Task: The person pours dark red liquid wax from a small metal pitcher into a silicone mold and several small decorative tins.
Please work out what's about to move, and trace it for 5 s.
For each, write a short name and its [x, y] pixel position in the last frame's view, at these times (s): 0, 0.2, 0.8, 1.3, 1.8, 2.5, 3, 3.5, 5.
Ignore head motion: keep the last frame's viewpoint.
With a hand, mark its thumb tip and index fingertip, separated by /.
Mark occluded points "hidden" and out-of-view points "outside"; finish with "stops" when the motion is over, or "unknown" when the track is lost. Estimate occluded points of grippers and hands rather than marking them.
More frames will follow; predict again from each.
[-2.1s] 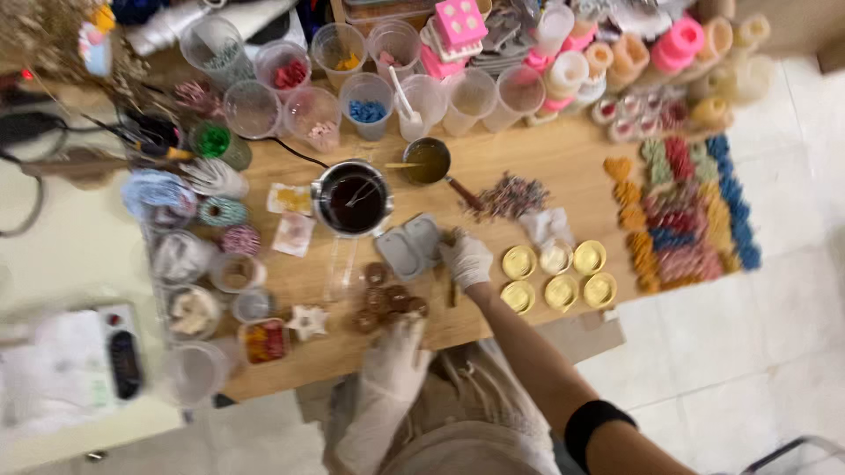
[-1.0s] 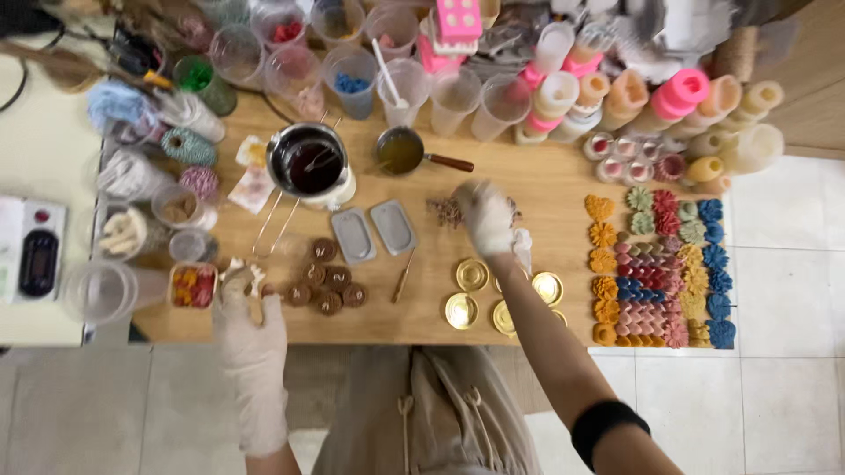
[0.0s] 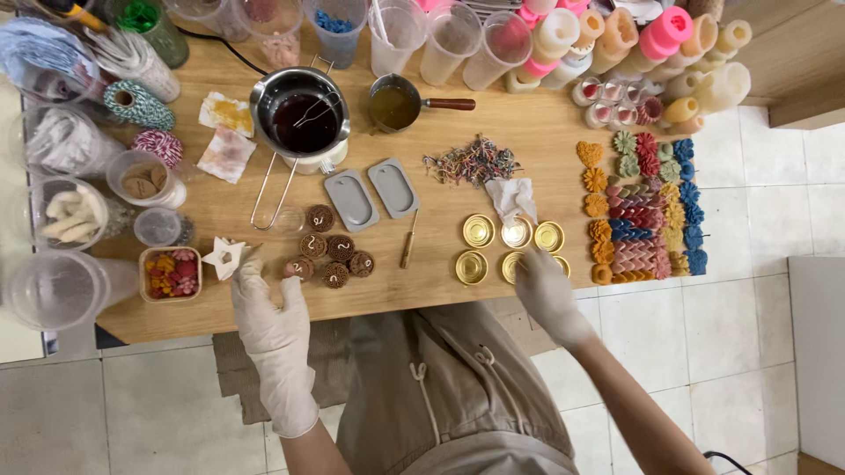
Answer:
steel pouring pitcher with wire handle: [300, 113] [300, 113] [312, 105] [318, 118] [352, 164] [342, 214] [273, 235] [268, 236] [367, 201]
small metal ladle spoon: [313, 112] [313, 112] [313, 112] [313, 112] [313, 112] [313, 112] [313, 112] [313, 112] [379, 192]
gray silicone mold: [351, 199] [351, 199] [351, 199] [351, 199] hidden hidden [362, 192] [378, 180] [378, 180]
gray silicone mold: [392, 187] [392, 187] [392, 187] [392, 187] [392, 187] [392, 187] [396, 178] [407, 168] [407, 168]
crumpled white tissue: [512, 199] [512, 199] [511, 202] [574, 157] [558, 142] stops
left hand: [292, 271]/[264, 256] [259, 225]/[230, 210] [272, 167]/[302, 180] [291, 181]/[304, 205] [356, 252]/[357, 254] [354, 300]/[352, 296] [303, 311]/[307, 330] [300, 311]/[302, 337] [374, 279]/[372, 272]
right hand: [522, 269]/[525, 264] [584, 353]/[584, 348] [522, 195]/[531, 179] [583, 163]/[584, 157] [417, 169]/[413, 121] [409, 188]/[408, 182] [381, 211]/[382, 196] [322, 169]/[336, 169] [391, 200]/[390, 189]

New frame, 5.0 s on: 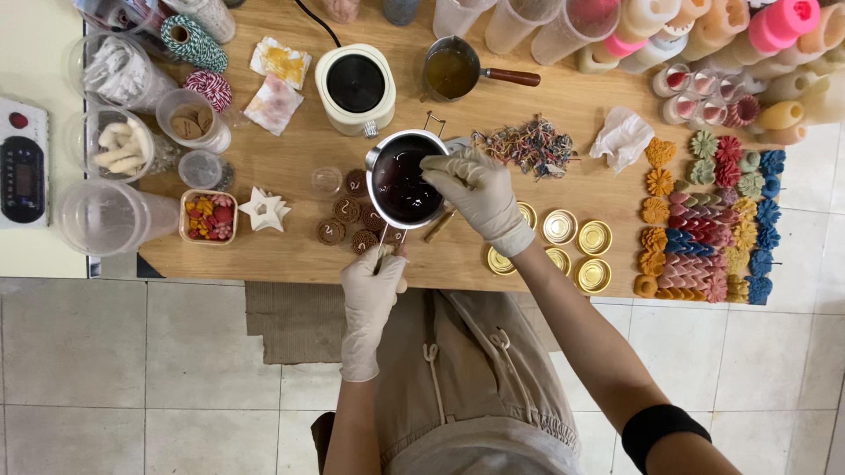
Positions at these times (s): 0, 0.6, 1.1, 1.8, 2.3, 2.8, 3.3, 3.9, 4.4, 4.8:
steel pouring pitcher with wire handle: [408, 179] [405, 180] [405, 180] [404, 177] [395, 179] [373, 185] [360, 193] [369, 188] [392, 184] [401, 184]
small metal ladle spoon: [421, 172] [423, 165] [419, 176] [420, 173] [412, 182] [399, 186] [399, 186] [399, 186] [410, 181] [415, 183]
gray silicone mold: [458, 145] [458, 145] [458, 145] [458, 145] [458, 145] [458, 145] [458, 145] [455, 161] [443, 156] [443, 156]
left hand: [403, 257]/[402, 249] [403, 254]/[404, 254] [402, 254]/[403, 254] [402, 251]/[400, 254] [398, 250]/[399, 249] [384, 262]/[381, 252] [373, 268]/[373, 268] [378, 264]/[379, 260] [397, 258]/[396, 253] [404, 257]/[404, 254]
right hand: [432, 181]/[433, 169] [444, 163]/[441, 150] [436, 166]/[434, 156] [441, 152]/[442, 150] [431, 161]/[432, 155] [443, 187]/[445, 174] [436, 190]/[440, 180] [447, 172]/[441, 161] [424, 176]/[431, 181] [429, 169]/[426, 159]

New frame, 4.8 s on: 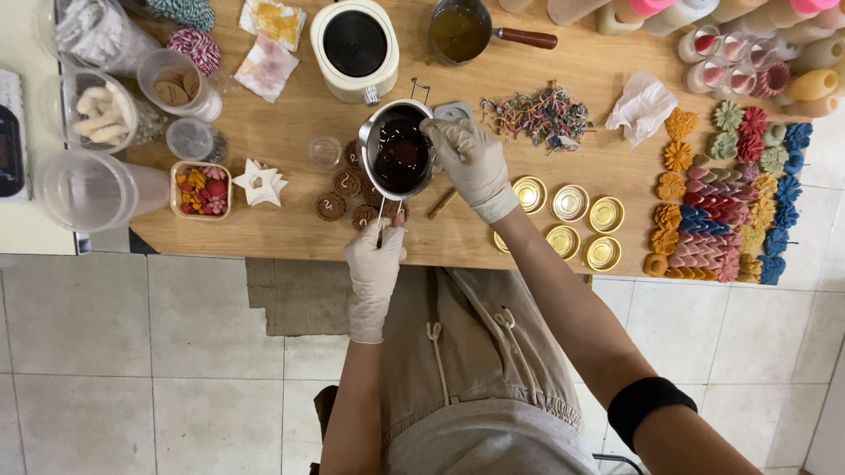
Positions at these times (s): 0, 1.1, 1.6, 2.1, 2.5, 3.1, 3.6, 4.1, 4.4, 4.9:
steel pouring pitcher with wire handle: [400, 149] [390, 154] [377, 153] [369, 152] [367, 152] [367, 149] [380, 145] [387, 144] stops
small metal ladle spoon: [416, 149] [415, 147] [424, 137] [434, 141] [423, 133] [429, 118] [402, 141] stops
left hand: [401, 227]/[401, 224] [395, 231]/[394, 227] [386, 228]/[385, 224] [381, 232]/[378, 224] [377, 231]/[376, 227] [375, 229]/[376, 224] [388, 224]/[389, 222] [393, 222]/[394, 220] stops
right hand: [431, 134]/[428, 123] [435, 127]/[433, 119] [448, 115]/[441, 113] [455, 125]/[450, 114] [444, 155]/[428, 129] [462, 112]/[456, 103] [418, 142]/[415, 126] [418, 129]/[416, 119] stops

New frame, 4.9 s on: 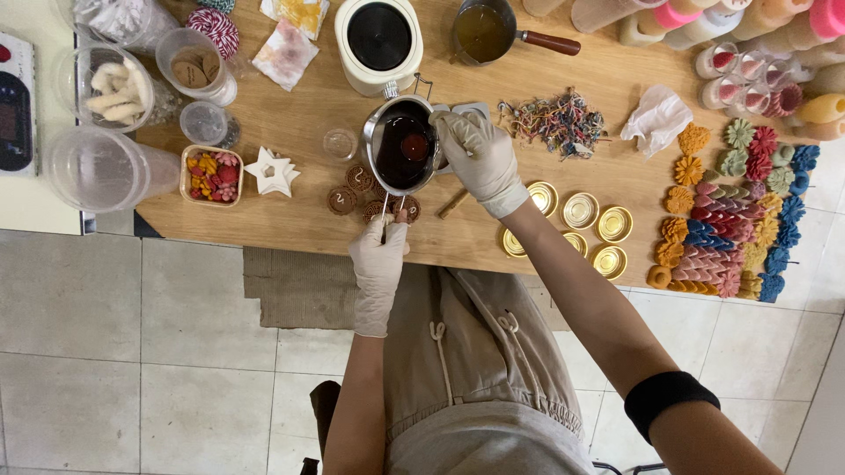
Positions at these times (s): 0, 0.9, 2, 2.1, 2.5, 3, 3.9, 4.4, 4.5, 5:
steel pouring pitcher with wire handle: [403, 145] [390, 141] [389, 138] [388, 137] [389, 138] [395, 137] [398, 141] [389, 145] stops
small metal ladle spoon: [421, 144] [464, 139] [459, 131] [464, 129] [510, 127] [463, 141] [474, 146] [495, 148] [496, 148] [478, 147]
left hand: [405, 223]/[405, 221] [394, 218]/[393, 216] [390, 218]/[390, 216] [390, 216]/[387, 219] [391, 215]/[388, 213] [395, 217]/[393, 213] [397, 217]/[396, 219] [393, 221]/[392, 223] [394, 223]/[393, 219] [395, 221]/[394, 215]
right hand: [440, 127]/[437, 116] [474, 123]/[470, 120] [468, 167]/[443, 142] [471, 165]/[449, 141] [488, 120]/[488, 103] [432, 136]/[428, 120] [454, 125]/[455, 114] [470, 126]/[468, 115] [471, 127]/[468, 116] [466, 140]/[461, 120]

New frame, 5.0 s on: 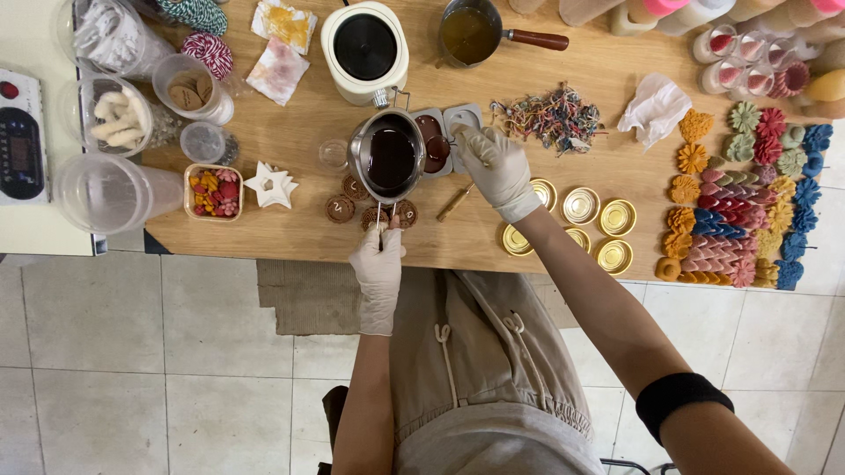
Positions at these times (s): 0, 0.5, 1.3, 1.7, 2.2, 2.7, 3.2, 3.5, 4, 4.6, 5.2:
steel pouring pitcher with wire handle: [389, 156] [389, 153] [389, 147] [354, 142] [312, 151] [317, 152] [315, 152] [316, 150] [297, 154] [210, 193] [221, 188]
small metal ladle spoon: [444, 146] [438, 141] [409, 161] [305, 182] stops
white electric warmer with black plate: [364, 51] [364, 51] [364, 51] [364, 51] [364, 51] [349, 25] [329, 41] [322, 41] [321, 38] [329, 36] [318, 78]
left hand: [398, 228]/[397, 222] [398, 229]/[398, 226] [399, 219]/[397, 216] [379, 220]/[378, 213] [350, 225]/[352, 220] [354, 224]/[357, 220] [353, 224]/[356, 219] [354, 224]/[359, 224] [340, 231]/[346, 231] [285, 262]/[289, 256] [293, 255]/[299, 260]
right hand: [463, 144]/[456, 126] [457, 164]/[438, 140] [446, 150]/[436, 141] [437, 127]/[421, 126] [404, 81]/[398, 67] [404, 65]/[406, 46] [377, 72]/[379, 43] [377, 70]/[370, 48] [391, 1]/outside outside outside

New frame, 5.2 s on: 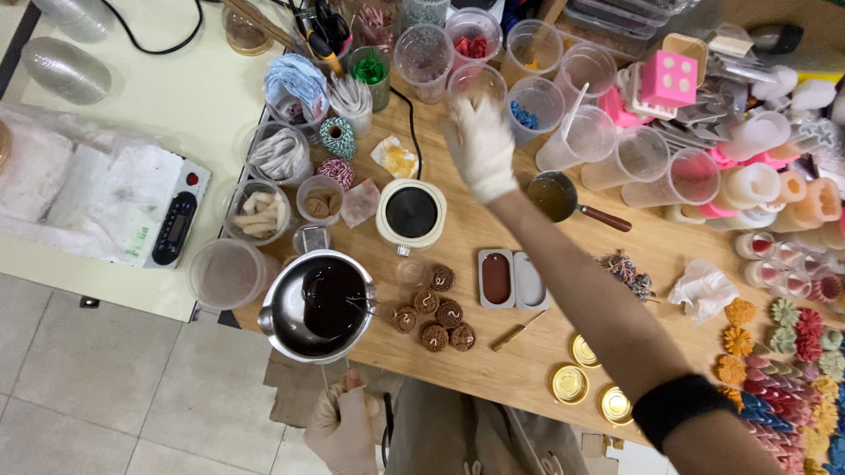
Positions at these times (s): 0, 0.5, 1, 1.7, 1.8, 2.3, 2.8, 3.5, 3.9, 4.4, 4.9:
steel pouring pitcher with wire handle: [317, 306] [319, 316] [340, 315] [347, 314] [342, 320] [417, 326] [497, 374] [510, 377] [502, 374] [506, 359] [504, 354]
small metal ladle spoon: [360, 305] [360, 305] [360, 305] [360, 305] [360, 305] [360, 305] [488, 353] [496, 343] [496, 343] [508, 334] [508, 338]
left hand: [354, 382]/[359, 389] [358, 382]/[362, 385] [368, 380]/[375, 392] [382, 376]/[390, 380] [385, 377]/[393, 379] [426, 422]/[435, 412] [485, 461]/[483, 448] [494, 466]/[492, 467] [493, 459]/[490, 453] [491, 436]/[489, 435] [491, 430]/[486, 432]
right hand: [451, 122]/[455, 102] [441, 93]/[445, 91] [467, 138]/[493, 96] [514, 139]/[505, 116] [517, 160]/[513, 129] [626, 355]/[633, 333] [534, 419]/[544, 379] [537, 408]/[544, 387] [538, 387]/[535, 372] [547, 355]/[541, 350] [547, 352]/[544, 349]

